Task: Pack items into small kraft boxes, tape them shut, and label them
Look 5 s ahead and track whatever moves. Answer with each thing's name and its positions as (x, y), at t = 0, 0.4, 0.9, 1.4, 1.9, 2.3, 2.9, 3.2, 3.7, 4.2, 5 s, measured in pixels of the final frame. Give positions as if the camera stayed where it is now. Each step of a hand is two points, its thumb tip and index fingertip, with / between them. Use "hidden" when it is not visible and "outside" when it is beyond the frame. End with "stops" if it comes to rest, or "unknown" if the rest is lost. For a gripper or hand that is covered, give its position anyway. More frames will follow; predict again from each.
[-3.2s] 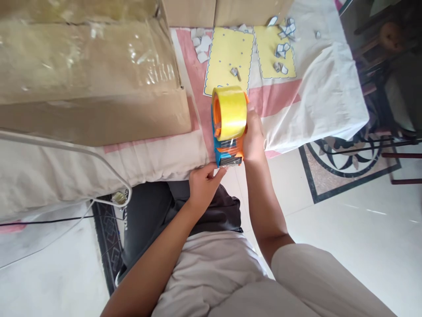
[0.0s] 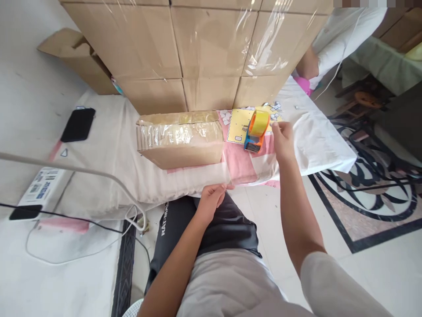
blue and orange tape dispenser with yellow roll: (256, 130) (256, 130) (256, 130) (256, 130) (256, 130) (256, 130) (257, 130) (258, 130) (286, 128) stops
strip of clear tape: (228, 188) (204, 197) (172, 175) (159, 137) (170, 137) (175, 127) stops
left hand: (225, 182)/(230, 200) (197, 187)/(203, 194) (123, 171)/(133, 165) (131, 145)/(140, 144) (154, 129)/(158, 119) (189, 143)/(187, 124) (190, 151)/(192, 141) (191, 148)/(190, 134) (191, 149)/(190, 135) (191, 152)/(191, 136) (189, 149)/(190, 131)

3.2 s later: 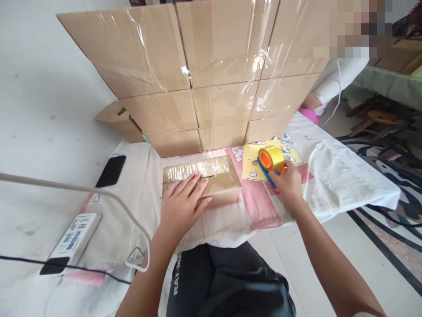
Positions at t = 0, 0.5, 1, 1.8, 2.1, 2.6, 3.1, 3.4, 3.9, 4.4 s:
blue and orange tape dispenser with yellow roll: (272, 164) (301, 161) (304, 164) stops
small white label sticker: (253, 174) (253, 174) (251, 172) (249, 171) (237, 178) (238, 180) (239, 179) (239, 179) (239, 180) (242, 180)
left hand: (209, 195)/(208, 181) (208, 196)/(207, 182) (209, 199)/(208, 183) (206, 194)/(207, 178) (205, 193)/(209, 175) (201, 196)/(207, 178) stops
right hand: (272, 170)/(279, 164) (291, 167)/(311, 156) (257, 178)/(252, 175) (254, 171)/(249, 173) (241, 178)/(236, 179) (239, 182)/(236, 180) (239, 184)/(236, 182) (240, 183)/(236, 181) (240, 184)/(237, 189) (244, 184)/(239, 198)

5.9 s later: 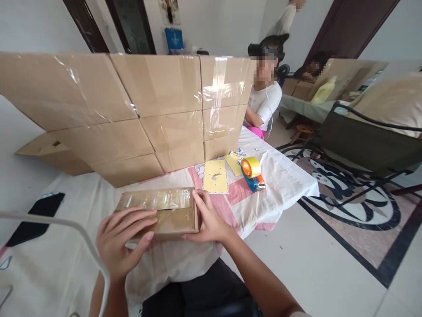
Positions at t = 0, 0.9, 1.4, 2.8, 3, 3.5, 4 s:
small taped kraft box: (158, 214) (288, 147) (258, 131) hidden hidden hidden hidden
pink, white and teal packet: hidden hidden (77, 164) (88, 154) (87, 155) (88, 155) (90, 156)
left hand: (148, 229)/(155, 219) (187, 222)/(189, 211) (191, 223)/(196, 219) (48, 160)/(56, 161) (41, 161)/(55, 164) (34, 166)/(50, 167) (23, 169)/(44, 172)
right hand: (184, 243)/(194, 190) (283, 157)/(307, 149) (252, 126)/(270, 113) (95, 163)/(90, 165) (94, 163)/(89, 165) (91, 170)/(89, 162) (96, 165)/(91, 165)

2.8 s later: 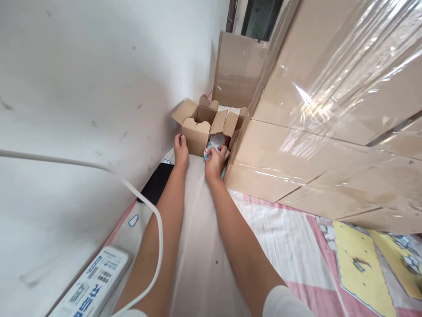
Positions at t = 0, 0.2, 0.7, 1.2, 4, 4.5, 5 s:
small kraft box with notched flaps: (234, 128) (234, 128) (234, 128) (233, 131) (310, 254) outside outside
pink, white and teal packet: (215, 144) (215, 145) (215, 146) (214, 146) outside hidden (347, 254)
open kraft box with drooping flap: (196, 129) (194, 128) (191, 129) (190, 130) (211, 138) stops
left hand: (182, 133)/(184, 134) (180, 133)/(183, 138) (173, 134)/(178, 138) (168, 135)/(174, 141) (247, 200)/(250, 194) outside/(298, 270) (224, 248)/(252, 239)
right hand: (211, 154)/(207, 154) (212, 154)/(208, 154) (208, 161)/(211, 152) (212, 157)/(211, 155) outside unknown

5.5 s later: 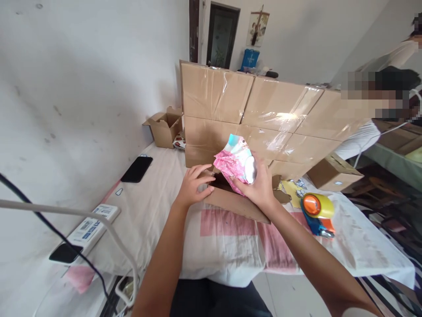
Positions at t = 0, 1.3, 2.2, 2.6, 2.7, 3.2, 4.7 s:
small kraft box with notched flaps: (237, 194) (235, 182) (235, 183) (235, 185) (234, 185) (232, 192) (231, 194)
pink, white and teal packet: (236, 163) (224, 181) (237, 185) (237, 185) (237, 185) (237, 185) hidden
left hand: (213, 186)/(215, 180) (207, 178)/(210, 179) (198, 174)/(200, 167) (207, 174)/(212, 170) (208, 175)/(209, 165) (205, 178)/(207, 177) (206, 181)/(209, 183)
right hand: (232, 176)/(249, 152) (234, 187)/(228, 176) (273, 185)/(255, 180) (275, 191)/(254, 185) (276, 193)/(254, 184) (264, 196)/(256, 183) (260, 192)/(253, 189)

